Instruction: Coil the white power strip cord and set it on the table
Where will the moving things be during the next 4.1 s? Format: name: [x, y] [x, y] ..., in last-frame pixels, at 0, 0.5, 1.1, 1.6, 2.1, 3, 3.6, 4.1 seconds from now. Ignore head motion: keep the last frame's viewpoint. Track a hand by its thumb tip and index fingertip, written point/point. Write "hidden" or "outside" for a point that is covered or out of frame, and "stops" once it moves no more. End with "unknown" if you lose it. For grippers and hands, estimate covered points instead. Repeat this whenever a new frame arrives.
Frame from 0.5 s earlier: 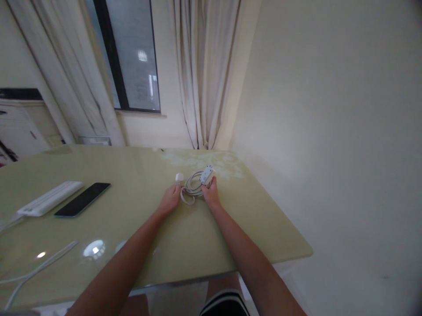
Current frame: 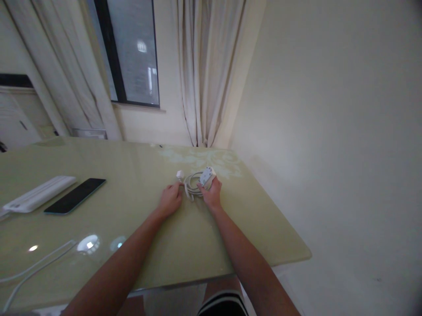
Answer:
white power strip with cord and plug: [208, 178] [211, 176] [206, 184] [205, 182] [209, 183] [198, 184] [193, 190] [193, 195]
left hand: [184, 190]/[184, 186] [184, 184]/[173, 180] [175, 178]/[173, 180] [170, 178]/[168, 185] [179, 182]/[175, 191] [181, 193]/[187, 186] [174, 184]/[172, 180] [182, 188]/[185, 189]
right hand: [199, 184]/[208, 176] [201, 181]/[208, 178] [206, 180]/[212, 172] [199, 183]/[205, 173] [187, 192]/[182, 187] [203, 176]/[205, 176] [213, 174]/[214, 172] [192, 183]/[192, 183]

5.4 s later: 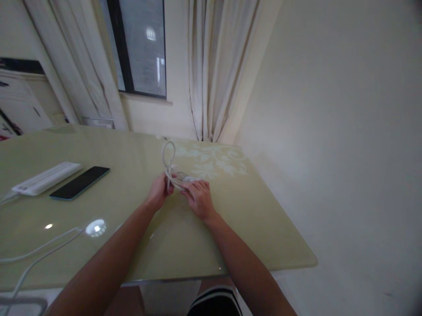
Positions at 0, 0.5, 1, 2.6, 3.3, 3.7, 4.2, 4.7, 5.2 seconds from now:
white power strip with cord and plug: [185, 181] [175, 178] [173, 183] [170, 190] [186, 172] [205, 158] [193, 167] stops
left hand: [170, 171]/[174, 178] [165, 164]/[158, 176] [151, 164]/[154, 169] [167, 175]/[165, 173] [187, 178]/[184, 164] [204, 163]/[204, 151] [188, 165]/[187, 164] [152, 177]/[150, 175] [157, 172]/[159, 165]
right hand: [181, 192]/[179, 186] [199, 181]/[193, 178] [220, 171]/[226, 171] [213, 173]/[204, 176] [163, 216]/[169, 215] [155, 222]/[165, 213] [164, 206]/[169, 204] [203, 175]/[198, 180] [213, 170]/[205, 181]

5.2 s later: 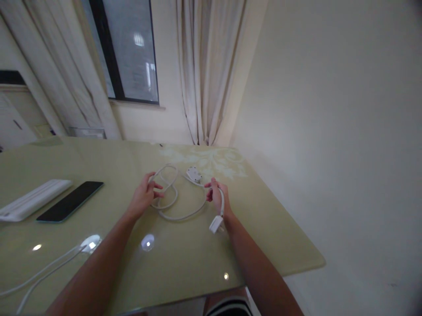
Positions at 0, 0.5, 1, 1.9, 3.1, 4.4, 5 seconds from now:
white power strip with cord and plug: [194, 176] [196, 178] [195, 180] [196, 184] [200, 185] [209, 185] [208, 183]
left hand: [155, 182]/[156, 174] [175, 190]/[182, 184] [190, 225]/[198, 225] [181, 196]/[172, 207] [181, 196]/[184, 191] [168, 180]/[168, 182] [171, 183]/[175, 182]
right hand: [213, 175]/[205, 187] [214, 176]/[207, 186] [204, 180]/[198, 189] [229, 170]/[220, 180] [198, 185]/[197, 193] [200, 184]/[194, 188] [207, 183]/[206, 185]

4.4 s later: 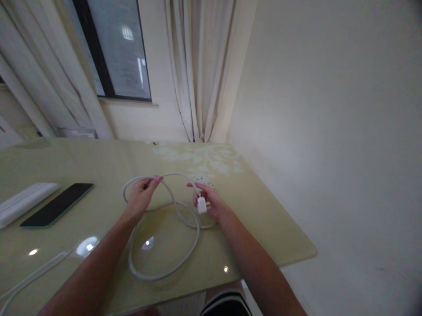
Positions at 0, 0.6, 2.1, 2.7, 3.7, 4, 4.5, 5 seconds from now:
white power strip with cord and plug: [203, 183] [203, 180] [210, 184] [224, 186] stops
left hand: [161, 178]/[162, 180] [164, 181]/[169, 181] [179, 193]/[174, 185] [160, 183]/[155, 176] [165, 192]/[167, 180] [164, 189]/[164, 179] [169, 181]/[175, 175] [171, 183]/[166, 166]
right hand: [194, 182]/[188, 186] [201, 180]/[200, 182] [185, 191]/[185, 180] [203, 179]/[205, 177] [177, 202]/[170, 195] [196, 182]/[194, 175] [176, 199]/[169, 192] [187, 186]/[181, 182]

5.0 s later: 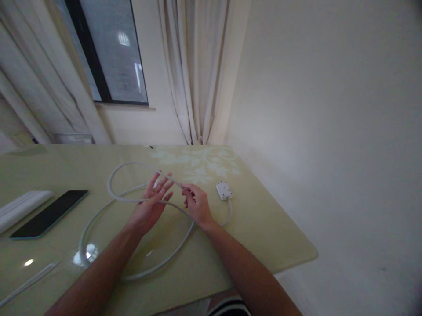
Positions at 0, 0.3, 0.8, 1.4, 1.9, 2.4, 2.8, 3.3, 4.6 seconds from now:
white power strip with cord and plug: [224, 190] [224, 190] [224, 189] [223, 191] [226, 193] [247, 220] [206, 251] [139, 231] [129, 193]
left hand: [167, 188]/[163, 171] [168, 190]/[169, 178] [176, 194]/[173, 180] [160, 183]/[162, 177] [168, 190]/[172, 183] [211, 234]/[216, 232] [194, 213]/[196, 212] [170, 198]/[166, 204] [156, 189]/[159, 189]
right hand: [185, 190]/[178, 185] [180, 201]/[174, 199] [180, 202]/[177, 202] [172, 209]/[174, 203] [182, 189]/[182, 197] [220, 168]/[215, 178] [240, 165]/[235, 174] [253, 168]/[246, 171] [240, 171]/[235, 178]

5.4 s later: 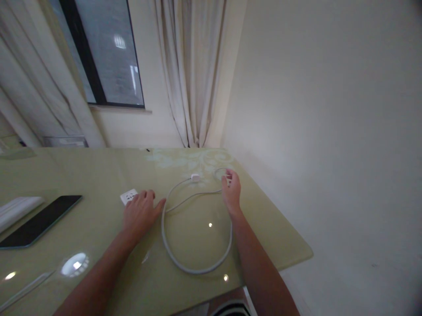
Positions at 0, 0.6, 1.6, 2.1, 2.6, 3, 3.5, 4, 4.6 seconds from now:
white power strip with cord and plug: [130, 197] [160, 188] [164, 185] [181, 180] [192, 187] [134, 178] [107, 183] [138, 180] [148, 174]
left hand: [163, 198]/[156, 200] [164, 203]/[160, 192] [159, 194]/[162, 195] [169, 193]/[176, 194] [177, 196]/[177, 203] [137, 185]/[136, 187] [127, 184]/[126, 184] [135, 188]/[135, 189] [142, 186]/[143, 185]
right hand: [223, 177]/[224, 170] [170, 219]/[177, 223] [182, 199]/[182, 200] [179, 204]/[178, 205] [172, 211]/[167, 211] [158, 239]/[145, 235] [143, 257]/[145, 243] [156, 218]/[168, 200] [204, 179]/[201, 181]

